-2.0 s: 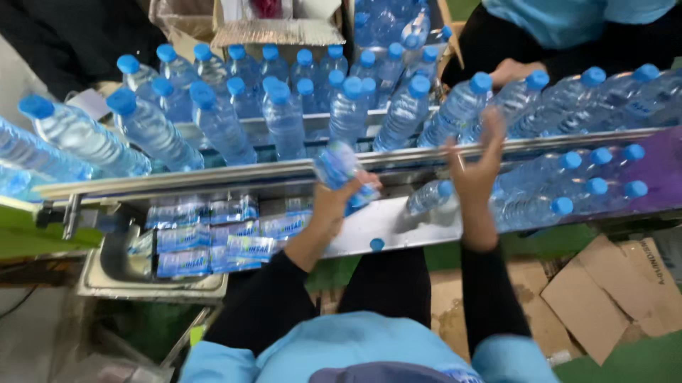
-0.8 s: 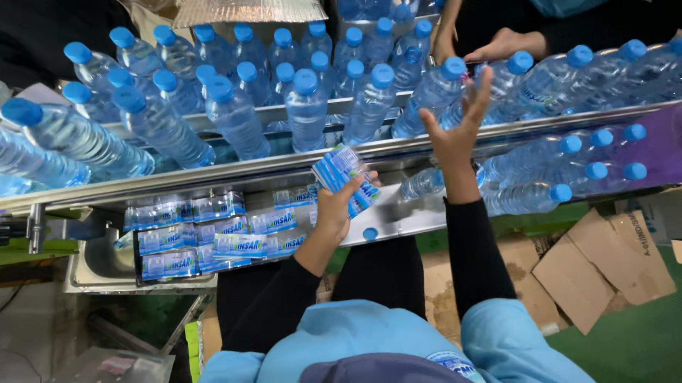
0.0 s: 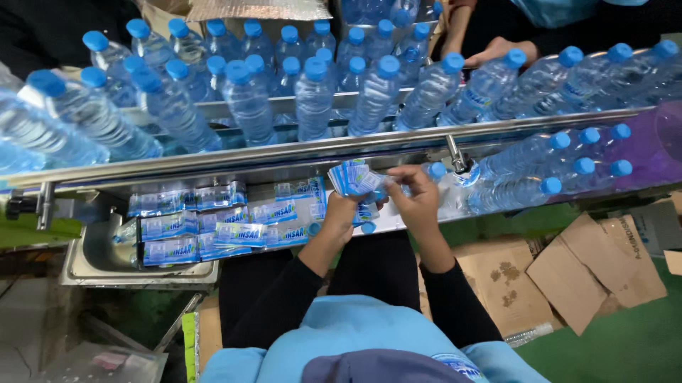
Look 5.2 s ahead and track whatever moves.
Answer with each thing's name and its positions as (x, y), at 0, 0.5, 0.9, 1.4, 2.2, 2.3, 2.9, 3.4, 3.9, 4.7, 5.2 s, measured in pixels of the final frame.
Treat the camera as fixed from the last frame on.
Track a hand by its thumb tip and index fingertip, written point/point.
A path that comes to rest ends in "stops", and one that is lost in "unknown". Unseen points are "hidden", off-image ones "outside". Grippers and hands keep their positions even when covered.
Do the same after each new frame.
stack of blue bottle labels: (355, 186) (355, 191) (340, 189) (289, 213) (288, 209) (288, 209) (315, 212) (321, 206) (309, 209) (302, 212) (285, 221)
blue bottle sleeve label: (372, 179) (380, 186) (447, 163) (467, 194) (427, 184) (424, 182) (445, 197) (458, 198) (450, 213) (450, 155) (433, 59)
left hand: (377, 185)/(371, 184) (375, 186)/(368, 187) (356, 186)/(365, 181) (297, 203)/(307, 200) (296, 199)/(305, 199) (296, 200)/(306, 199) (329, 203)/(335, 203) (332, 195)/(339, 195) (319, 200)/(328, 199) (311, 204)/(321, 201) (296, 216)/(307, 209)
right hand: (384, 183)/(391, 170) (380, 191)/(383, 190) (448, 178)/(461, 179) (474, 208)/(480, 211) (431, 194)/(440, 194) (433, 191)/(440, 191) (454, 210)/(463, 209) (465, 213)/(472, 214) (455, 224)/(463, 224) (447, 169)/(456, 163) (417, 61)/(432, 38)

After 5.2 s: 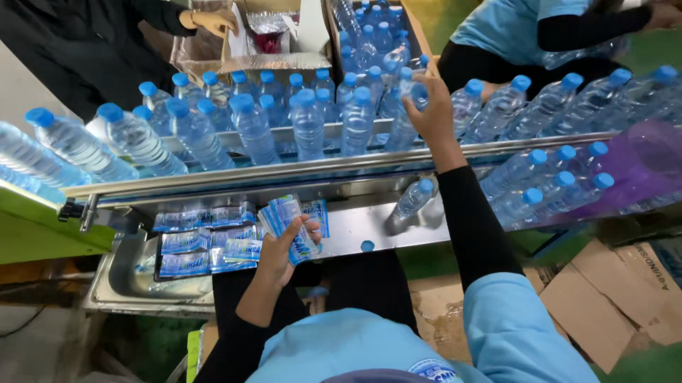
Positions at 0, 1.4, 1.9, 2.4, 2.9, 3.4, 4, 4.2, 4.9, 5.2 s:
stack of blue bottle labels: (290, 227) (370, 203) (385, 165) (378, 159) (392, 155) (400, 161) (412, 153) (418, 154) (427, 150) (431, 150)
blue bottle sleeve label: (416, 93) (496, 111) hidden hidden hidden hidden hidden hidden hidden hidden
blue bottle sleeve label: hidden (382, 193) (418, 87) (464, 109) hidden hidden hidden hidden hidden hidden
blue bottle sleeve label: hidden hidden hidden hidden (399, 137) (444, 87) (471, 96) (471, 96) hidden hidden
blue bottle sleeve label: hidden hidden hidden hidden hidden hidden (432, 139) (446, 138) (510, 73) (507, 103)
left hand: (298, 220)/(310, 219) (393, 199)/(384, 199) (394, 145)/(406, 156) (393, 152)/(395, 150) (409, 141)/(405, 150) (416, 161)/(420, 155) (434, 142)/(411, 158) (440, 141)/(432, 151) (443, 145)/(450, 146) (447, 141)/(452, 148)
right hand: (403, 96)/(413, 77) (388, 207)/(397, 191) (418, 93)/(420, 97) (418, 112)/(452, 79) (407, 154)/(412, 149) (441, 96)/(448, 73) (447, 140)/(450, 137) (458, 129)/(463, 131) (506, 75)/(508, 69) (494, 101)/(546, 73)

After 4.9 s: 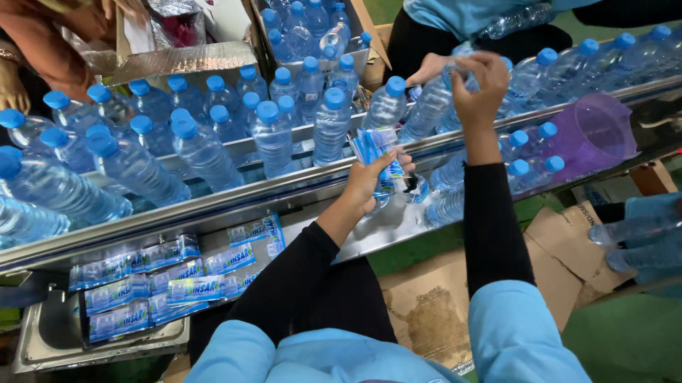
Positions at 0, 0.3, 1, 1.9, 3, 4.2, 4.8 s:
stack of blue bottle labels: (379, 159) (384, 159) (383, 166) (349, 178) (316, 195) (299, 205) (342, 193)
blue bottle sleeve label: (459, 64) (457, 93) hidden hidden hidden hidden hidden
left hand: (396, 153)/(403, 151) (400, 149)/(406, 154) (395, 147)/(402, 156) (363, 160)/(364, 172) (318, 174)/(336, 177) (288, 181)/(315, 178) (356, 193)/(353, 189)
right hand: (454, 65)/(457, 60) (443, 89)/(495, 58) (402, 105)/(409, 104) (395, 137)/(426, 109) (378, 82)/(397, 53) (468, 158)/(484, 151) (415, 196)/(421, 166)

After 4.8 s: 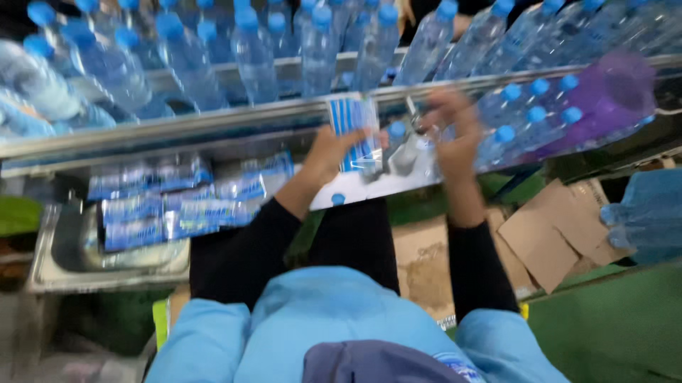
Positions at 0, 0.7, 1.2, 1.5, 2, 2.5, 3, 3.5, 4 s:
stack of blue bottle labels: (355, 131) (338, 114) (324, 115) (333, 114) (343, 117) (338, 113) (351, 119) (350, 122) (361, 120)
blue bottle sleeve label: hidden (379, 87) (348, 37) (372, 55) hidden hidden hidden hidden hidden
blue bottle sleeve label: hidden hidden hidden hidden (389, 49) (430, 44) hidden hidden hidden
blue bottle sleeve label: hidden hidden hidden hidden hidden hidden (399, 18) (418, 1) (439, 39)
left hand: (369, 130)/(366, 129) (342, 113)/(337, 117) (340, 109)/(341, 115) (346, 105)/(341, 110) (344, 90)/(359, 104) (354, 96)/(354, 97) (355, 91)/(371, 108) (355, 96)/(370, 110) (372, 111)/(376, 107)
right hand: (428, 121)/(436, 95) (382, 83)/(384, 83) (344, 28)/(346, 4) (362, 72)/(404, 19) (388, 45)/(395, 43) (382, 60)/(426, 18) (405, 20)/(402, 28) (414, 12)/outside (428, 49)/(488, 17)

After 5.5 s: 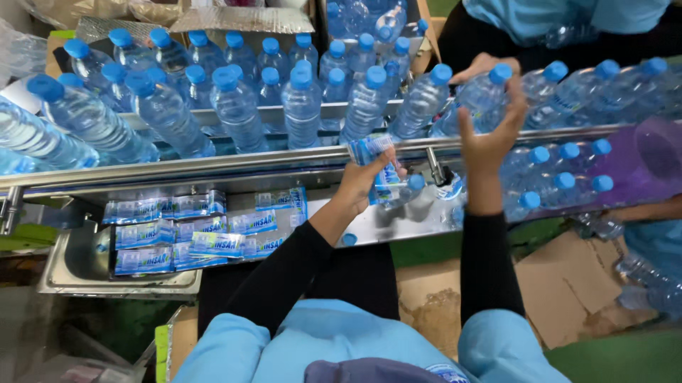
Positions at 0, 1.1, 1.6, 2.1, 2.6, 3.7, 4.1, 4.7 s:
stack of blue bottle labels: (378, 166) (335, 171) (373, 175) (375, 177) (377, 171) (379, 174) (389, 176) (393, 176)
blue bottle sleeve label: hidden hidden hidden (403, 172) (402, 87) hidden hidden hidden
blue bottle sleeve label: hidden hidden hidden hidden hidden (423, 97) (447, 97) hidden
left hand: (390, 150)/(389, 156) (342, 152)/(357, 153) (388, 165)/(391, 167) (391, 169)/(383, 170) (390, 170)/(400, 159) (393, 164)/(400, 160) (408, 158)/(406, 163) (410, 169)/(414, 161)
right hand: (462, 106)/(509, 82) (447, 88)/(478, 74) (453, 165)/(484, 140) (424, 161)/(427, 156) (396, 88)/(408, 61) (416, 103)/(448, 64) (414, 147)/(455, 113) (440, 83)/(456, 57)

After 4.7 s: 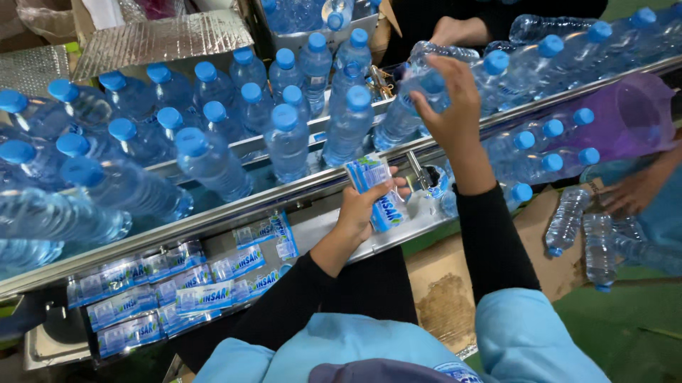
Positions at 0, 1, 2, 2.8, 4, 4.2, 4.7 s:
stack of blue bottle labels: (376, 190) (382, 188) (390, 183) (384, 192) (376, 193) (368, 193) (368, 186)
blue bottle sleeve label: hidden hidden hidden hidden (420, 105) (400, 83) (428, 105)
left hand: (394, 182)/(395, 170) (399, 181)/(402, 171) (406, 178)/(408, 163) (391, 171)/(402, 179) (376, 167)/(397, 178) (381, 180)/(388, 177) (383, 167)/(382, 171)
right hand: (410, 88)/(424, 58) (425, 83)/(453, 50) (450, 81)/(502, 45) (415, 77)/(423, 75) (407, 114)/(422, 109) (392, 87)/(401, 57) (377, 183)/(401, 138)

